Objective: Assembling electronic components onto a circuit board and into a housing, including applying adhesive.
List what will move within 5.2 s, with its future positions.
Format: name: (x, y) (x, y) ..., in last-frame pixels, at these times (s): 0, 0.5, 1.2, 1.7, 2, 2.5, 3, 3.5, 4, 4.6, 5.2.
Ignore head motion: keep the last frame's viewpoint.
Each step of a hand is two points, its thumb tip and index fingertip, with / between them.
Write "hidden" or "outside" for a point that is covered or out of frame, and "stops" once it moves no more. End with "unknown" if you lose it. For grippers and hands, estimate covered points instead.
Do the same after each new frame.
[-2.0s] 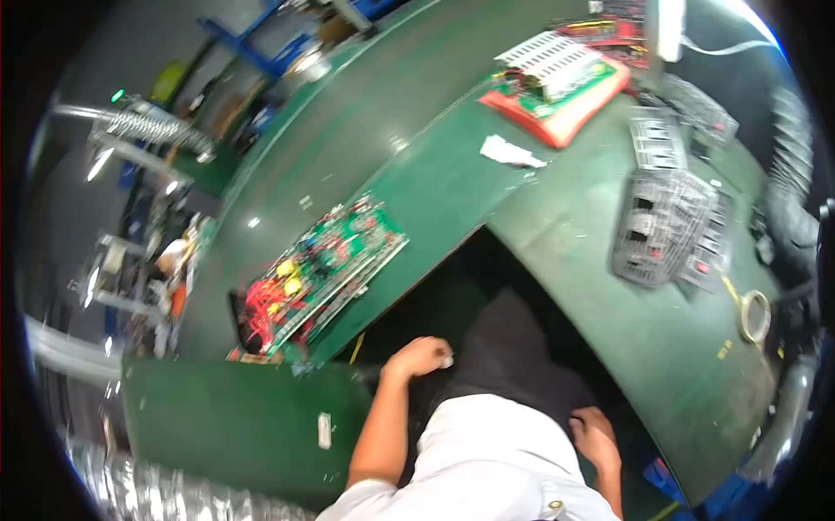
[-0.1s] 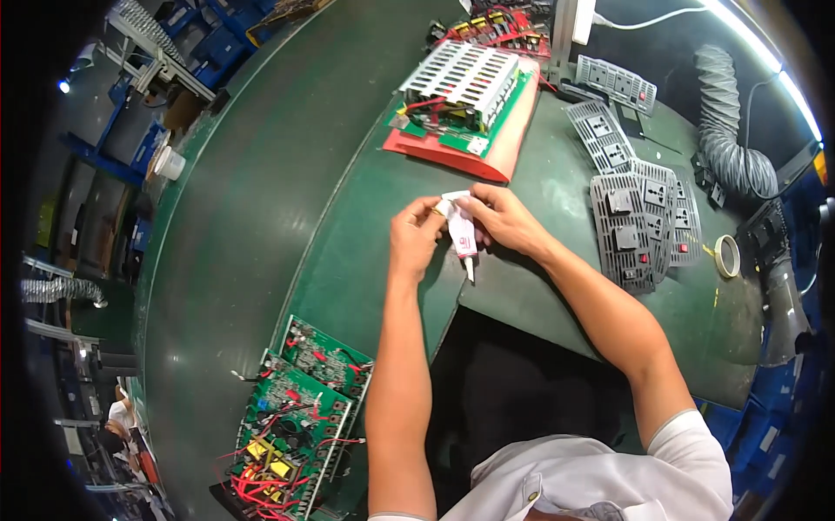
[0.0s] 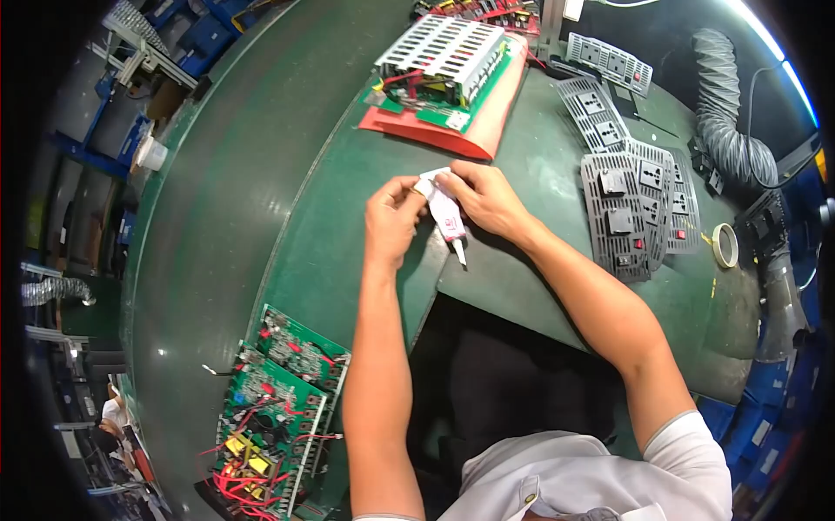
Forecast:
white adhesive tube: (445, 212) (445, 200) (446, 219) (450, 220) (446, 217) (447, 213) (449, 206) (435, 212) (454, 184) (456, 157) (446, 154)
left hand: (422, 192)/(424, 182) (448, 212)/(440, 185) (423, 192)/(430, 195) (427, 191)/(434, 197) (425, 190)/(433, 191) (429, 191)/(435, 192) (434, 194)/(440, 197) (416, 186)/(423, 186) (407, 187)/(411, 180) (371, 400)/(357, 372) (173, 443)/(150, 449)
right hand: (438, 177)/(448, 191) (443, 171)/(451, 183) (437, 182)/(445, 198) (439, 181)/(442, 199) (437, 182)/(438, 197) (442, 175)/(441, 191) (444, 171)/(444, 186) (432, 184)/(437, 196) (447, 158)/(451, 175) (430, 152)/(440, 132) (383, 276)/(387, 268)

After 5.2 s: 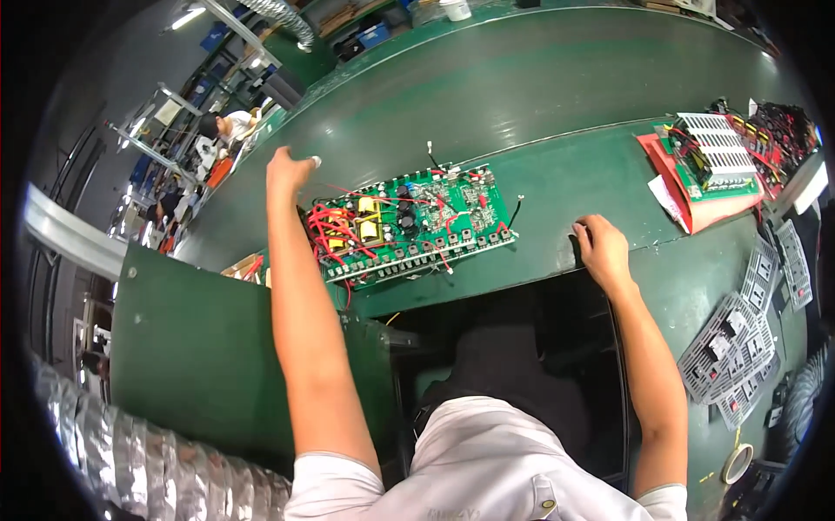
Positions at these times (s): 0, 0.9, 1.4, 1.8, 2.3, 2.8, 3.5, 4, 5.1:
green circuit board with red wires and black fan panel: (391, 221) (375, 224) (415, 198) (430, 126) (690, 140) (725, 163) (734, 158) stops
green circuit board with red wires and black fan panel: (424, 253) (424, 253) (424, 253) (424, 253) (424, 253) (424, 253) (424, 253) (448, 223) (467, 196)
left hand: (313, 164)/(285, 151) (297, 235)/(291, 242) (296, 193)/(295, 191) (282, 102)/(285, 99) (610, 57)/(600, 54) (678, 89)/(672, 82) (478, 67)/(463, 27) (345, 237)/(332, 223) (380, 187)/(367, 169)
right hand: (577, 226)/(582, 226) (575, 224)/(578, 227) (511, 180)/(514, 183) (537, 150)/(516, 154) (751, 223)/(746, 213) (770, 237)/(765, 227) (799, 268)/(800, 257) (617, 285)/(623, 264) (622, 302)/(634, 284)

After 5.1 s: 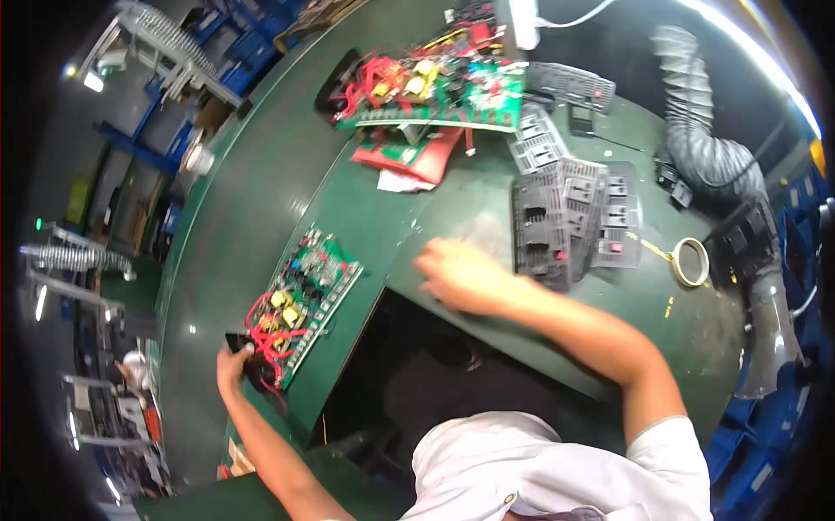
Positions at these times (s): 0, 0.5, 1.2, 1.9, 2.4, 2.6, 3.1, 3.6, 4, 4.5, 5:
black slotted socket panel: (540, 232) (540, 232) (540, 232) (540, 232) (540, 232) (540, 232) (547, 232) (344, 233) (278, 217) (274, 223) (297, 174)
left hand: (243, 350)/(228, 343) (309, 265)/(304, 244) (521, 403)/(510, 410) (526, 402)/(507, 415) (443, 376)/(448, 376) (508, 412)/(503, 420) (496, 386)/(491, 404) (391, 301)/(373, 236) (316, 252)/(307, 201) (250, 345)/(222, 330) (263, 351)/(256, 341)
right hand: (432, 288)/(429, 267) (544, 230)/(542, 194) (551, 205)/(550, 184) (545, 204)/(545, 186) (548, 205)/(547, 190) (548, 205)/(548, 191) (546, 205)/(544, 187) (376, 223)/(373, 199) (303, 213)/(306, 151) (299, 195)/(311, 158) (319, 148)/(337, 108)

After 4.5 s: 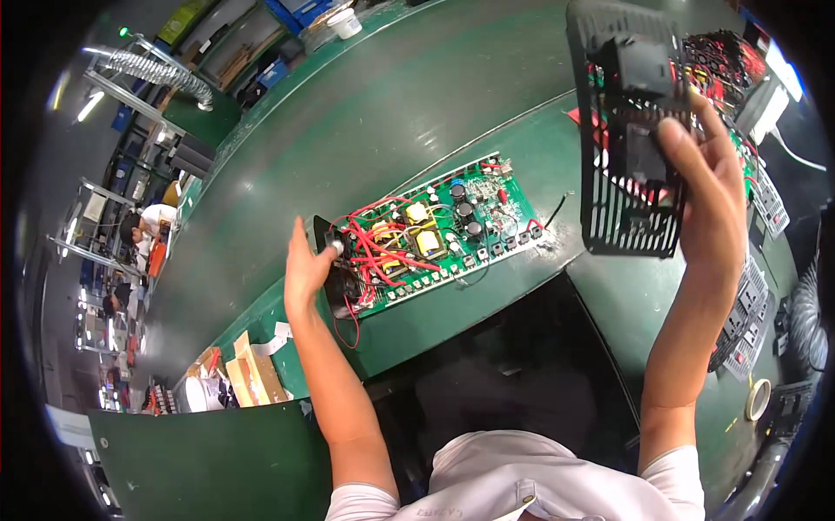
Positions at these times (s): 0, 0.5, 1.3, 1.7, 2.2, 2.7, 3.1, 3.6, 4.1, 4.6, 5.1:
green circuit board with red wires and black fan panel: (433, 237) (434, 232) (440, 234) (440, 234) (440, 234) (440, 234) (440, 234) (440, 234) (440, 234) (424, 241) (414, 240)
black slotted socket panel: (629, 128) (730, 123) (595, 135) (551, 116) (542, 76) (596, 98) (644, 78) (693, 108) (703, 112) (748, 126) (798, 163)
left hand: (333, 238)/(304, 205) (343, 252)/(339, 235) (543, 130)/(527, 81) (491, 118)/(486, 81) (458, 97)/(440, 63) (477, 119)/(484, 72) (543, 130)/(544, 78) (598, 197)/(616, 118) (600, 197)/(610, 171) (329, 236)/(313, 220) (332, 250)/(327, 227)
right hand: (667, 126)/(660, 91) (734, 115)/(721, 82) (595, 146)/(601, 100) (573, 157)/(568, 114) (610, 130)/(604, 100) (698, 106)/(654, 69) (657, 124)/(661, 63) (720, 120)/(691, 93) (743, 128)/(716, 102) (773, 148)/(754, 106) (792, 123)/(762, 99)

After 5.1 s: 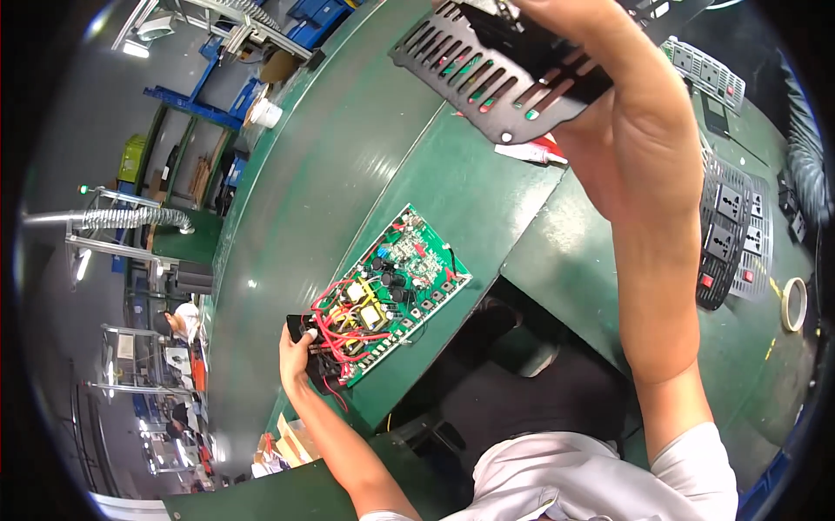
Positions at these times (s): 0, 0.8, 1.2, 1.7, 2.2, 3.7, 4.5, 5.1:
black slotted socket panel: (528, 52) (544, 17) (556, 11) (557, 8) (547, 8) (490, 219) stops
left hand: (312, 334)/(302, 316) (368, 256)/(367, 246) (364, 257)/(361, 246) (350, 274)/(350, 267) (352, 271)/(351, 268) (312, 240)/(299, 220) (410, 228)/(418, 198) (399, 226)/(408, 193)
right hand: outside outside outside outside outside (640, 381)/(644, 376) (628, 443)/(644, 435) (641, 395)/(636, 402)

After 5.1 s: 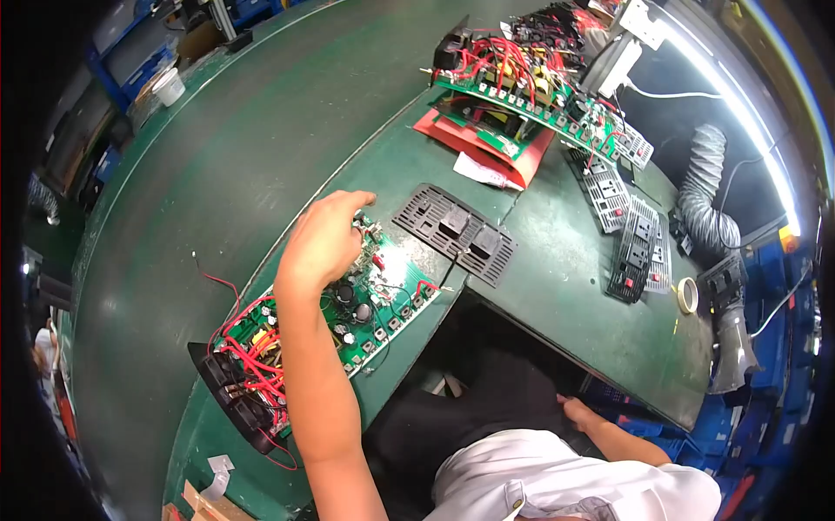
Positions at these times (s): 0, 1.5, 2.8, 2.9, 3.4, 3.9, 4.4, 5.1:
black slotted socket panel: (454, 233) (420, 183) (260, 168) (257, 174) (279, 173) (297, 169) (297, 177) (310, 176)
left hand: (348, 238)/(360, 202) (339, 195)/(342, 166) (198, 176)/(181, 165) (197, 174)/(182, 165) (227, 168)/(212, 157) (249, 158)/(231, 148) (258, 166)/(239, 154) (273, 160)/(256, 147)
right hand: (554, 394)/(548, 403) (430, 198)/(433, 158) (542, 369)/(543, 361) (559, 382)/(558, 382) (541, 416)/(537, 410) (546, 405)/(549, 404) (544, 408)/(541, 412) (543, 408)/(539, 409)

